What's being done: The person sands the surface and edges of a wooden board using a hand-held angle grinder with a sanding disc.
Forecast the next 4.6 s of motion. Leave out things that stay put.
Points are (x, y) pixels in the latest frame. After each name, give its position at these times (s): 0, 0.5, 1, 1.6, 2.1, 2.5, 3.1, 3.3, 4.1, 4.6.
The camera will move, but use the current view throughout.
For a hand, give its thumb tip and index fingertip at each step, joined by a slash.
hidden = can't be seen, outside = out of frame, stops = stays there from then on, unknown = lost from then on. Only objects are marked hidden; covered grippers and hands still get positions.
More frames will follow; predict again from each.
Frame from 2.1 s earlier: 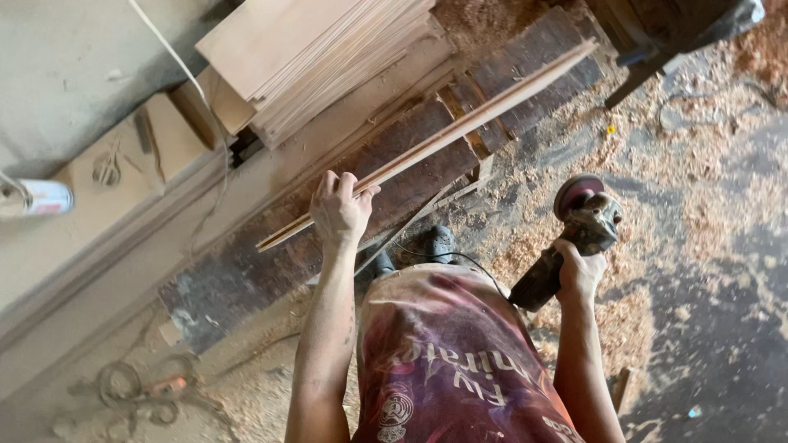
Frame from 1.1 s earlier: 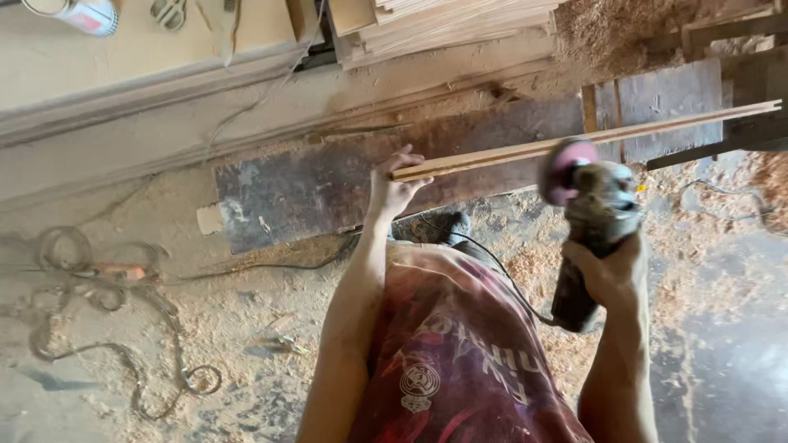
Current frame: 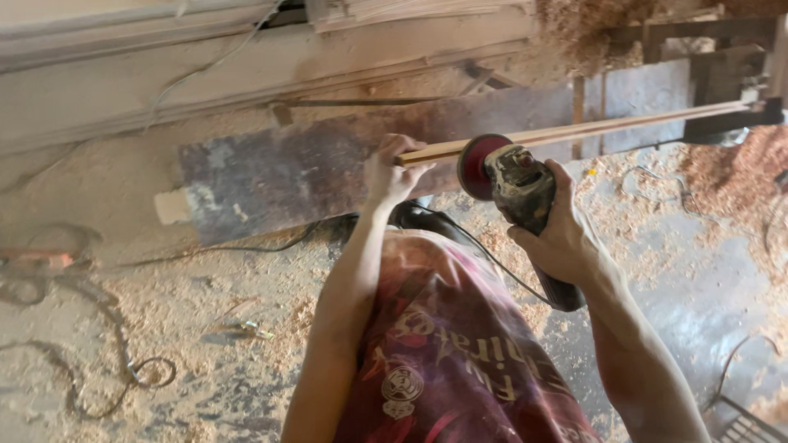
angle grinder with sanding disc: (526, 203) (627, 187) (737, 172) outside (729, 216) (638, 266) (616, 293) (615, 303) (635, 280) (596, 231)
long pale wooden board: (576, 130) (573, 136) (571, 138) (578, 136) (518, 118) (503, 135) (506, 159) (494, 185) (617, 126) (574, 128)
left hand: (434, 159)/(424, 151) (425, 160)/(418, 149) (421, 157)/(418, 148) (418, 157)/(420, 151) (369, 182)/(368, 163) (351, 203)/(324, 188) (438, 220)/(460, 180) (411, 236)/(446, 191) (437, 156)/(441, 137) (410, 158)/(396, 153)
right hand: (514, 229)/(554, 158) (610, 210)/(668, 148) (710, 187)/outside (775, 170)/outside (720, 214)/(770, 209) (633, 256)/(667, 254) (614, 286)/(645, 289) (614, 296)/(641, 307) (625, 281)/(675, 286) (579, 248)/(646, 206)

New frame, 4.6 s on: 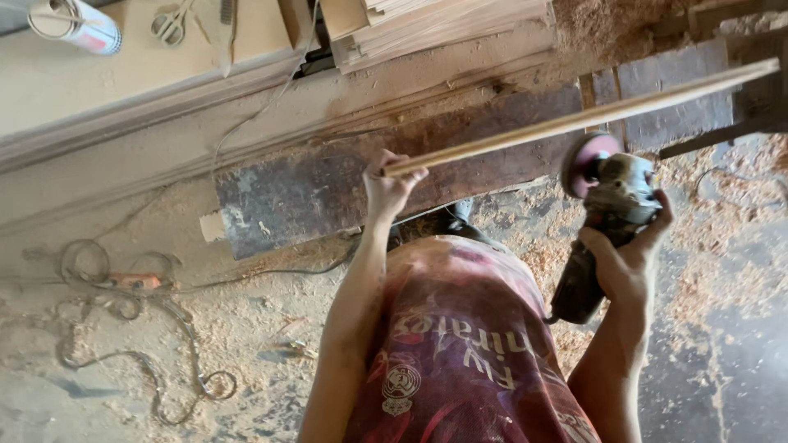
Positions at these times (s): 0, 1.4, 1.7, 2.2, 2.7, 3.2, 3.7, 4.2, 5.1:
angle grinder with sanding disc: (608, 219) (495, 188) (535, 179) (645, 167) (729, 159) outside outside outside (711, 298)
long pale wooden board: (579, 121) (549, 119) (561, 124) (577, 118) (590, 127) (578, 136) (575, 140) (632, 117) (548, 147)
left hand: (424, 164)/(412, 161) (425, 163)/(409, 157) (425, 171)/(406, 164) (423, 166)/(407, 160) (422, 173)/(408, 164) (408, 176)/(395, 171) (406, 177)/(395, 173) (467, 158)/(454, 117) (470, 116)/(439, 126)
right hand: (590, 236)/(660, 190) (492, 217)/(518, 142) (528, 210)/(566, 134) (625, 195)/(688, 122) (704, 181)/(786, 113) (780, 174)/outside outside (783, 239)/outside (706, 292)/(735, 303)

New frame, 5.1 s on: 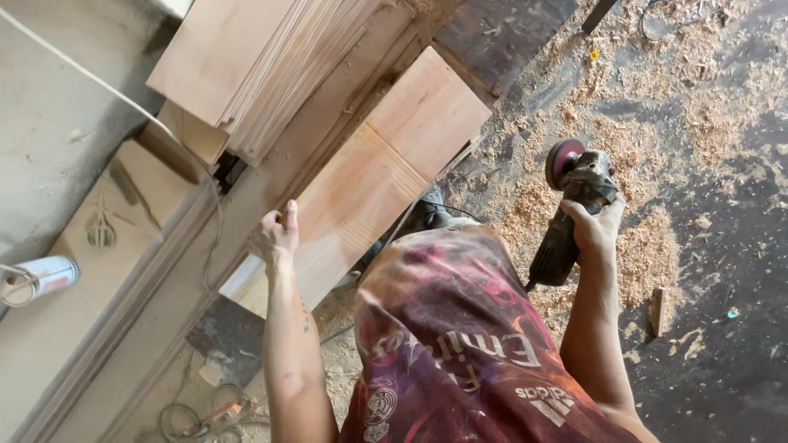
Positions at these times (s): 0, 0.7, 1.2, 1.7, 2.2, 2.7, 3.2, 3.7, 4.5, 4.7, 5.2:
angle grinder with sanding disc: (579, 201) (582, 204) (569, 241) (572, 228) (543, 191) (492, 162) (396, 199) (368, 213) (366, 215) (372, 211) (383, 185)
long pale wooden board: (361, 185) (350, 191) (354, 187) (342, 200) (354, 156) (351, 151) (278, 261) stops
left hand: (293, 203)/(284, 221) (339, 224)/(284, 182) (340, 217)/(288, 190) (280, 280)/(228, 313) (305, 246)/(248, 265) (301, 255)/(265, 265) (455, 291)/(420, 252) (423, 261)/(385, 246) (428, 246)/(383, 231) (433, 243)/(387, 226) (447, 222)/(400, 201)
right hand: (566, 203)/(605, 187) (589, 207)/(573, 188) (575, 244)/(560, 221) (579, 233)/(562, 210) (544, 203)/(534, 170) (503, 175)/(485, 143) (413, 198)/(389, 198) (370, 202)/(368, 212) (355, 226)/(363, 221) (365, 221)/(370, 215) (369, 195)/(374, 188)

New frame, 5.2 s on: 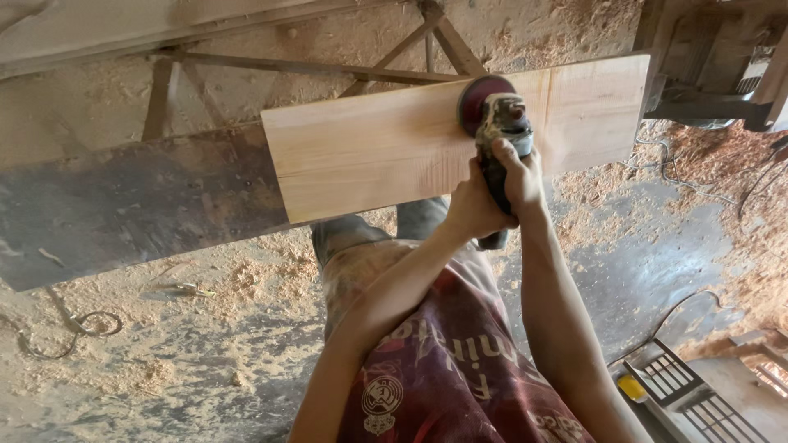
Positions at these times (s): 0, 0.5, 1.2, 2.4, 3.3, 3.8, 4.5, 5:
angle grinder with sanding disc: (502, 141) (436, 129) (322, 126) (514, 131) (583, 128) (448, 119) (467, 129) (571, 131)
left hand: (519, 219)/(482, 162) (460, 207)/(416, 151) (392, 188)/(327, 134) (541, 204)/(497, 148) (571, 203)/(551, 138) (475, 194)/(438, 138) (509, 200)/(461, 148) (587, 207)/(548, 149)
right hand: (500, 141)/(494, 135) (429, 130)/(424, 125) (307, 135)/(336, 115) (511, 124)/(505, 120) (594, 115)/(576, 114) (440, 118)/(442, 108) (457, 126)/(459, 115) (572, 128)/(563, 121)

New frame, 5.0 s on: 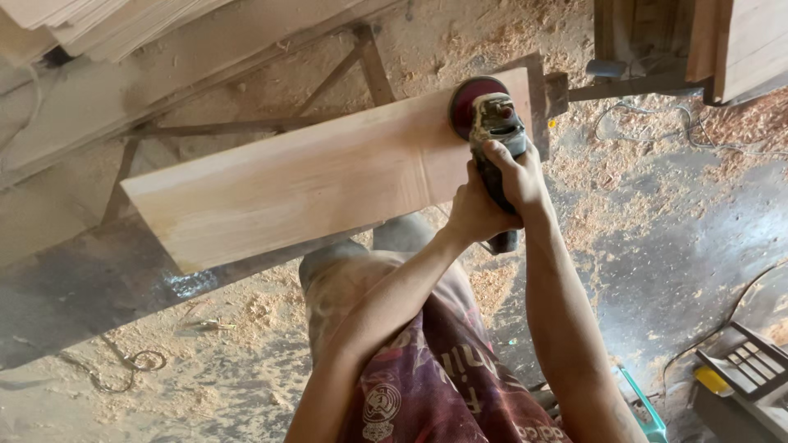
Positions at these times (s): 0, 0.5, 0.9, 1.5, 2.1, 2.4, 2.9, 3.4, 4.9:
angle grinder with sanding disc: (496, 144) (563, 130) (538, 128) (582, 216) (488, 242) (444, 231) (368, 214) (291, 226) (373, 190)
long pale wooden board: (342, 172) (342, 172) (342, 172) (405, 153) (382, 167) (395, 148) (423, 146) stops
left hand: (528, 216)/(485, 162) (564, 206)/(533, 150) (576, 188)/(530, 140) (369, 163)/(329, 110) (284, 187)/(245, 168) (270, 212)/(256, 205) (295, 245)/(282, 231) (346, 283)/(296, 231) (409, 259)/(379, 206)
right hand: (489, 143)/(486, 135) (567, 122)/(556, 120) (535, 130)/(539, 114) (616, 213)/(582, 202) (507, 236)/(482, 223) (458, 227)/(442, 217) (366, 212)/(370, 196) (279, 242)/(297, 211) (362, 200)/(364, 186)

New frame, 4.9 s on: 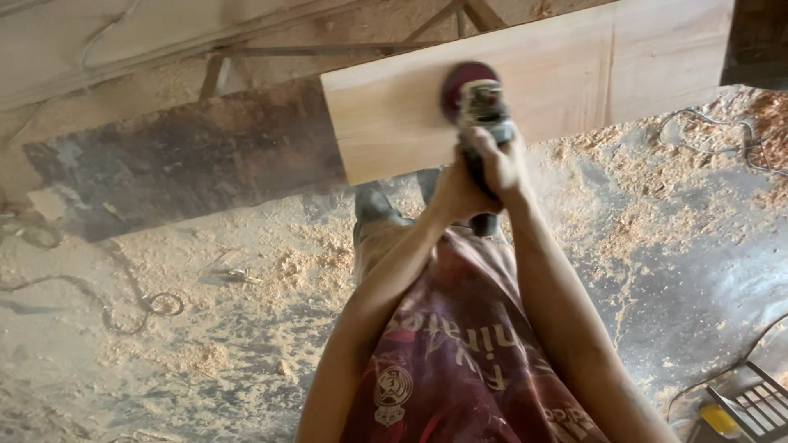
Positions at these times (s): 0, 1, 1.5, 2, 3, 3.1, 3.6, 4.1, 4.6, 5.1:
angle grinder with sanding disc: (481, 129) (524, 133) (609, 129) (486, 121) (595, 130) (562, 127) (599, 120) (559, 94) (562, 167) (549, 143)
left hand: (503, 208)/(477, 150) (538, 210)/(509, 147) (601, 207)/(580, 145) (524, 200)/(492, 143) (587, 205)/(573, 143) (581, 211)/(562, 149) (576, 192)/(565, 133) (542, 173)/(531, 110) (530, 230)/(531, 166) (512, 217)/(526, 159)
right hand: (475, 135)/(473, 124) (519, 133)/(523, 122) (617, 124)/(607, 120) (480, 132)/(495, 121) (601, 126)/(589, 121) (560, 134)/(570, 126) (606, 112)/(594, 109) (564, 88)/(558, 87) (567, 160)/(560, 157) (553, 143)/(552, 151)

